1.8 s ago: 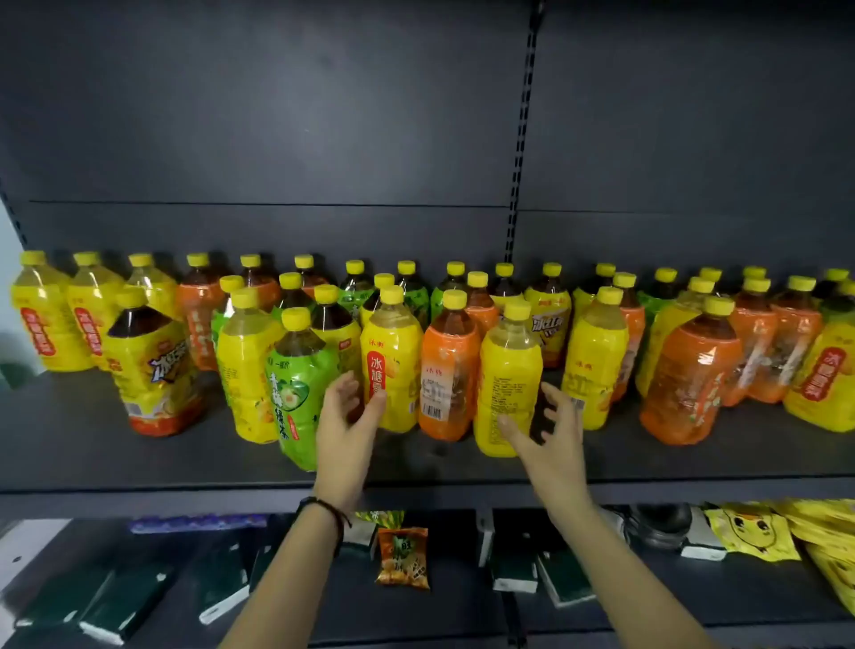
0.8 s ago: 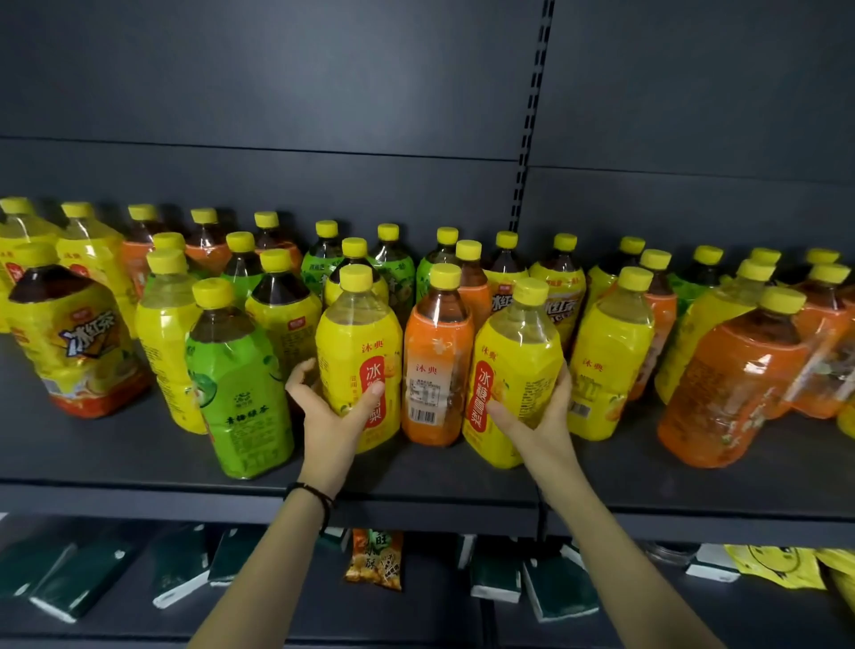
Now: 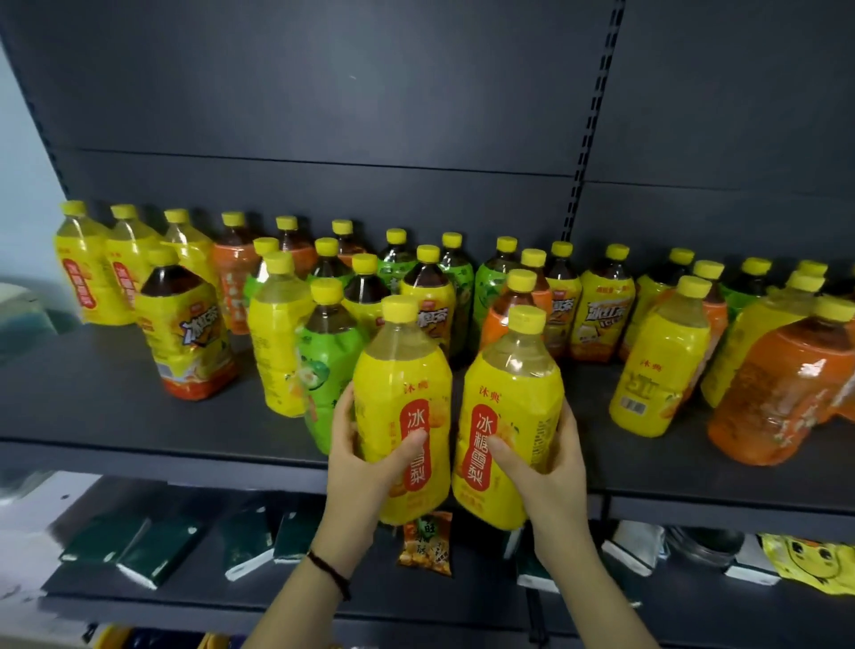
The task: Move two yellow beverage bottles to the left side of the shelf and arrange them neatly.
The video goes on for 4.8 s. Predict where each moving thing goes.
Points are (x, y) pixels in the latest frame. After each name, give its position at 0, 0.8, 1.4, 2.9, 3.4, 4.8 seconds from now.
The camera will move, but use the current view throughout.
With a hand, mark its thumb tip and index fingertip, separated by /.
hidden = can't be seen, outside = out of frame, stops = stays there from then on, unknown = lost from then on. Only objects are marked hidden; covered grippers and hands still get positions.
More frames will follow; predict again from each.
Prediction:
yellow pear drink bottle: (402, 412) outside outside (46, 279) stops
yellow pear drink bottle: (509, 418) (58, 395) (59, 327) (104, 284) stops
left hand: (429, 439)/(363, 375) outside outside (34, 366)/(44, 360) (184, 471)/(211, 436) (703, 377)/(643, 320)
right hand: (486, 445)/(538, 383) (7, 432)/(120, 352) (13, 349)/(106, 301) (119, 381)/(126, 366) (293, 511)/(340, 468) (746, 398)/(811, 361)

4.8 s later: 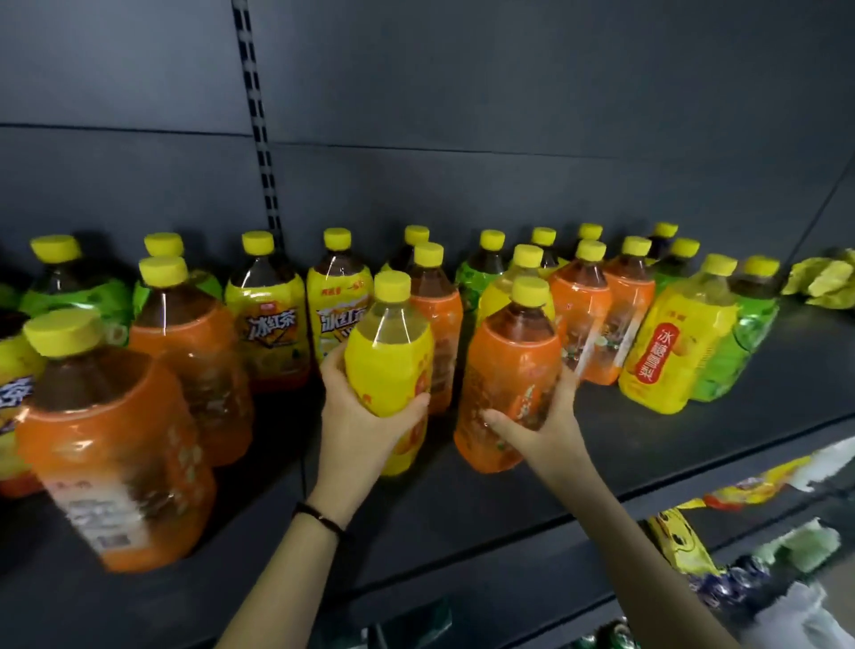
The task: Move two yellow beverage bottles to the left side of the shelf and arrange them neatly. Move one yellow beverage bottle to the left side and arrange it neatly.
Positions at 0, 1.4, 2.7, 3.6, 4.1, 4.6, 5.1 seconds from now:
yellow pear drink bottle: (390, 372) (361, 427) hidden hidden outside hidden hidden
yellow pear drink bottle: (505, 294) (552, 370) hidden outside outside outside outside
orange jasmine tea bottle: (508, 377) (462, 371) hidden hidden hidden hidden hidden
left hand: (432, 399)/(354, 337) (396, 459)/(329, 401) unknown
right hand: (479, 415)/(540, 349) (539, 376)/(569, 330) unknown

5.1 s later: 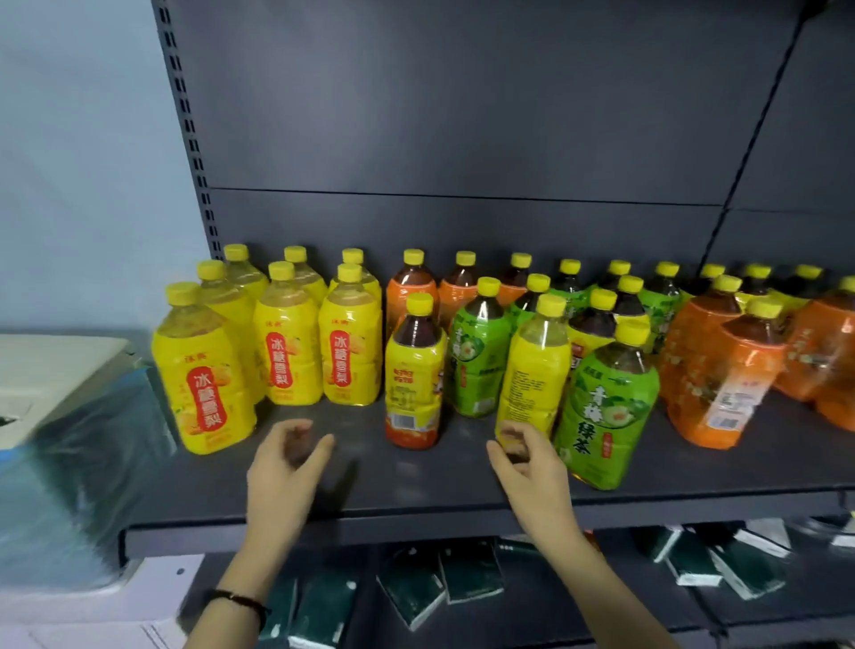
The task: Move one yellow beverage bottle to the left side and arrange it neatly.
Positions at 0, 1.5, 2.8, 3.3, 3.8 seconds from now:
yellow pear drink bottle: (534, 375) (519, 393) (302, 369) (289, 363) (281, 371)
iced black tea bottle with yellow label: (415, 372) (443, 383) (450, 367) (449, 367) (435, 376)
left hand: (331, 439)/(317, 426) (460, 412)/(421, 366) (322, 411)/(280, 373) (316, 394)/(201, 376) (337, 412)/(276, 392)
right hand: (488, 443)/(494, 422) (508, 427)/(540, 379) (446, 385)/(477, 351) (448, 384)/(474, 352) (434, 397)/(455, 360)

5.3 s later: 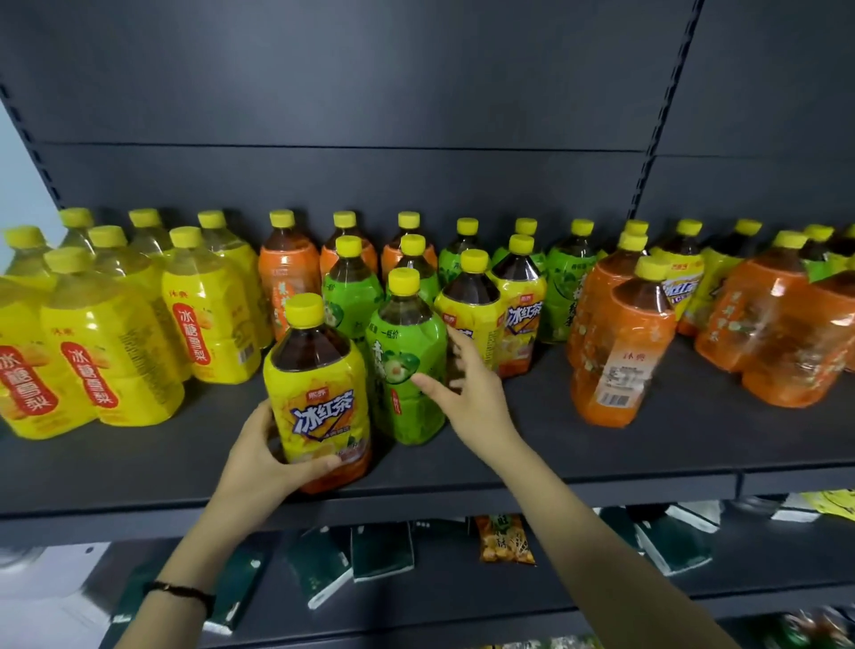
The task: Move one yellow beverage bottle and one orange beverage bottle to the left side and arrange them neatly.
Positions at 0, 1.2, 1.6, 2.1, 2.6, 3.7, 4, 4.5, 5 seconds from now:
iced black tea bottle with yellow label: (318, 396) (520, 439) (638, 412) (607, 377) (602, 372) (712, 346) (674, 329) stops
iced black tea bottle with yellow label: (470, 310) (617, 408) (778, 397) (691, 326) (640, 302) (649, 270) (649, 270) (623, 272) (673, 299)
orange jasmine tea bottle: (624, 344) (624, 344) (624, 344) (624, 344) (624, 344) (629, 337) (591, 339) (582, 338) (584, 337)
left hand: (342, 466)/(308, 396) (558, 504)/(493, 409) (681, 460)/(591, 382) (639, 421)/(578, 358) (635, 415)/(574, 353) (664, 370)/(584, 311) (632, 370)/(563, 327) (618, 370)/(558, 324) (623, 371)/(559, 326)
right hand: (413, 376)/(439, 328) (604, 433)/(634, 389) (762, 412)/(779, 383) (682, 337)/(704, 317) (639, 314)/(648, 300) (710, 349)/(717, 303) (669, 330)/(683, 291) (653, 234)/(631, 229) (677, 241)/(659, 238)

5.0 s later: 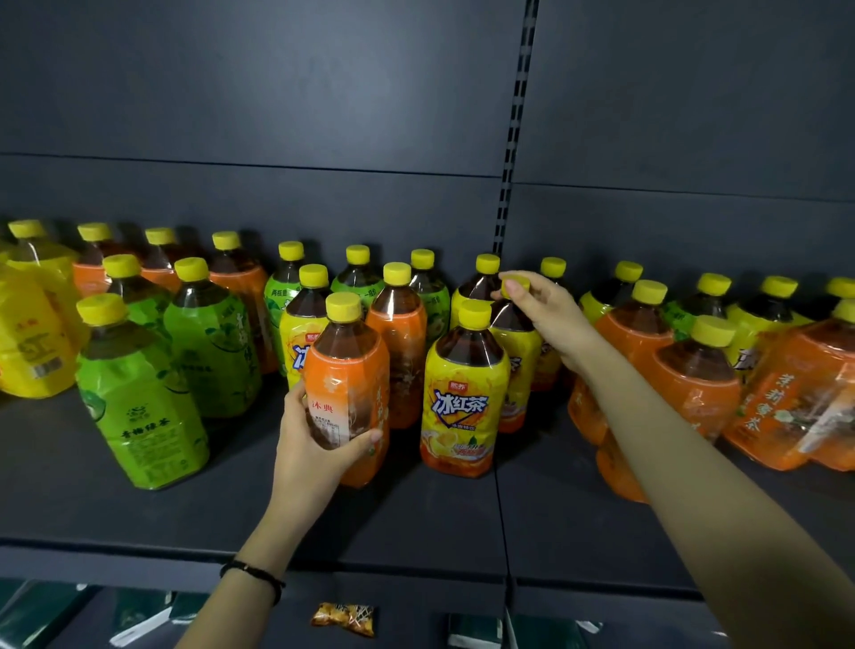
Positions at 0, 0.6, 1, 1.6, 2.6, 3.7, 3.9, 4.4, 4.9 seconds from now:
iced black tea bottle with yellow label: (465, 389) (486, 396) (510, 392) (523, 398) stops
iced black tea bottle with yellow label: (514, 351) (499, 341) stops
orange jasmine tea bottle: (346, 391) (346, 391) (346, 393) (289, 398) (264, 439) outside (26, 363) (78, 304) (78, 304)
orange jasmine tea bottle: (399, 344) (399, 344) (399, 344) (392, 346) (361, 443) outside outside (1, 368) outside
left hand: (382, 437)/(322, 374) (380, 433)/(321, 375) (373, 442)/(318, 373) (307, 448)/(270, 381) (282, 474)/(227, 418) outside outside outside (14, 413)/outside
right hand: (502, 284)/(495, 278) (462, 366)/(506, 281) (501, 364)/(541, 293) (358, 356)/(426, 309) (346, 464)/(398, 386) outside/(15, 406) outside/(23, 384) outside/(69, 334) outside/(63, 327)

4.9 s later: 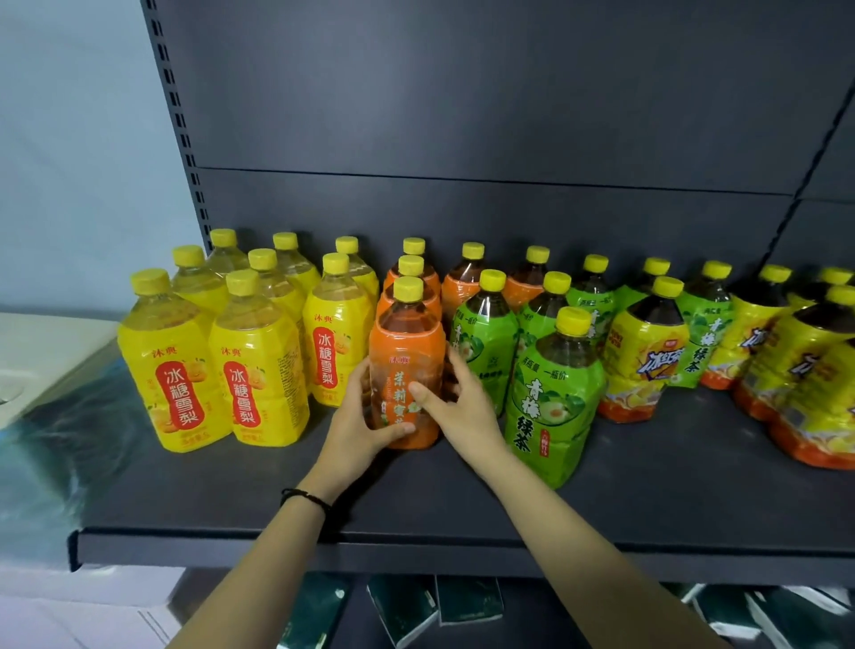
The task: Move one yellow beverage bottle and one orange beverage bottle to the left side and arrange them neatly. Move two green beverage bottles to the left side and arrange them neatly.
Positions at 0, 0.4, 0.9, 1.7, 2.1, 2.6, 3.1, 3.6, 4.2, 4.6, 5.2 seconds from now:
green plum tea bottle: (554, 397) (554, 397) (571, 400) (660, 397) (652, 397) (624, 385) (736, 390) (737, 353) (834, 319) stops
orange jasmine tea bottle: (406, 365) (390, 366) stops
green plum tea bottle: (484, 337) (484, 337) (484, 337) (506, 362) (506, 369) (539, 410) (610, 410) (647, 405) (767, 399) (769, 387) (767, 387)
iced black tea bottle with yellow label: (644, 352) (644, 352) (644, 352) (644, 352) (644, 352) (644, 352) (644, 352) (644, 352) (644, 352) (647, 351) (676, 385)
left hand: (417, 421)/(375, 355) (402, 424)/(356, 363) (437, 435)/(425, 448) (535, 361)/(469, 345) (544, 387)/(487, 350) (591, 441)/(508, 389) (659, 442)/(582, 393) (703, 433)/(613, 389) (738, 434)/(708, 401) (686, 364)/(608, 317) (724, 405)/(638, 358)
right hand: (404, 381)/(437, 339) (547, 438)/(573, 426) (554, 429)/(609, 369) (650, 431)/(685, 366) (650, 431)/(666, 364) (619, 416)/(633, 350) (726, 416)/(756, 363) (736, 370)/(752, 339) (788, 392)/(792, 350) (789, 376)/(800, 340) (793, 378)/(803, 342)

